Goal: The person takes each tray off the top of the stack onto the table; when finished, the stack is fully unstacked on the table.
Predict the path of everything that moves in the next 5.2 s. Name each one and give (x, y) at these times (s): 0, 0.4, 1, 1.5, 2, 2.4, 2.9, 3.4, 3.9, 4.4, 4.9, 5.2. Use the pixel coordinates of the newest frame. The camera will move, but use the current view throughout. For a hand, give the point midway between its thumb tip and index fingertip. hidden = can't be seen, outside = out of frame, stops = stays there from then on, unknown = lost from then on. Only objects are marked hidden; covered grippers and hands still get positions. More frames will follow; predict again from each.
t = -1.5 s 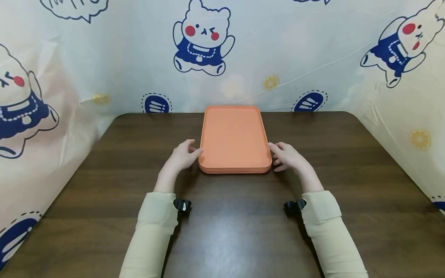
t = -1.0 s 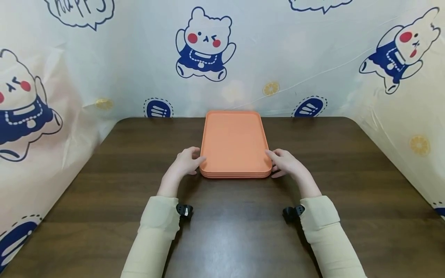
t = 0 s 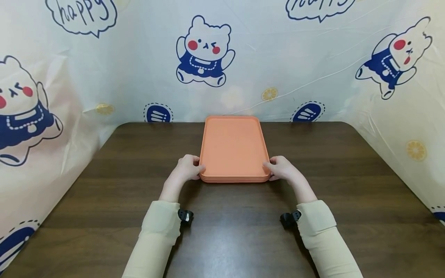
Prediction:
orange plastic tray: (234, 146) (234, 146) (234, 146) (234, 146) (233, 145) (232, 145) (228, 144) (227, 144) (227, 144) (225, 144) stops
left hand: (197, 164) (196, 165) (195, 165) (195, 165) (193, 164) (191, 164) (188, 165) (186, 164) (186, 163) (185, 162) stops

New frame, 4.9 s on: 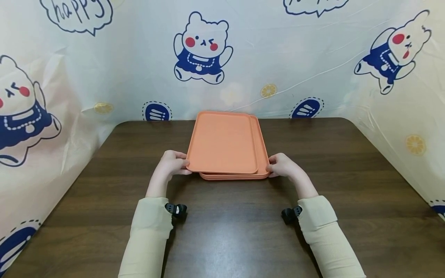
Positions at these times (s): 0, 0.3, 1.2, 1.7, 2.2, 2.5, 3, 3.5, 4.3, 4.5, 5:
orange plastic tray: (222, 141) (222, 142) (215, 140) (210, 139) (207, 139) (203, 138) (197, 137) (191, 135) (184, 135) (182, 136) (179, 136)
left hand: (182, 160) (180, 159) (173, 157) (168, 156) (163, 155) (159, 154) (153, 154) (145, 153) (138, 153) (137, 153) (133, 153)

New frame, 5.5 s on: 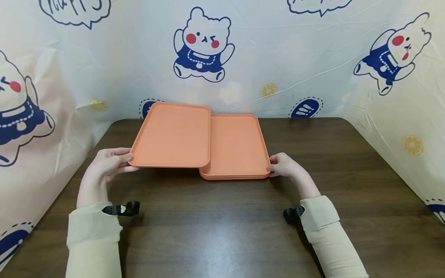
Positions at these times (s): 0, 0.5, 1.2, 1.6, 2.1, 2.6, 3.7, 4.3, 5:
orange plastic tray: (175, 134) (171, 135) (163, 135) (159, 135) (155, 136) (153, 137) (152, 141) stops
left hand: (127, 152) (123, 152) (115, 153) (110, 154) (106, 155) (105, 157) (104, 159) (103, 158) (101, 155)

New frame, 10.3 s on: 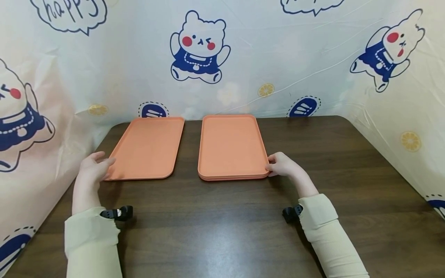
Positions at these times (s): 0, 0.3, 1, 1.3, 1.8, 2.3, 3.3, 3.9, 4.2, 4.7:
left hand: (100, 155) (103, 152) (109, 150) (120, 149) (134, 149) (147, 148) (175, 147) (183, 150) (188, 152) (192, 153)

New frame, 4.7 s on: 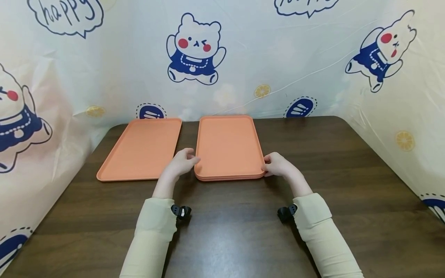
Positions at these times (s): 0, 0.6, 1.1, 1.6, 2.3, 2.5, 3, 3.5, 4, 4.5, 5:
stack of orange trays: (228, 147) (228, 147) (228, 146) (228, 146) (226, 147) (226, 147) (223, 147) (217, 147) (211, 145) (207, 145) (205, 145)
left hand: (189, 153) (190, 157) (190, 163) (190, 163) (188, 165) (187, 164) (184, 164) (176, 164) (168, 162) (162, 166) (161, 160)
right hand: (255, 167) (255, 166) (255, 166) (256, 166) (255, 167) (255, 167) (252, 168) (246, 168) (238, 167) (234, 167) (230, 166)

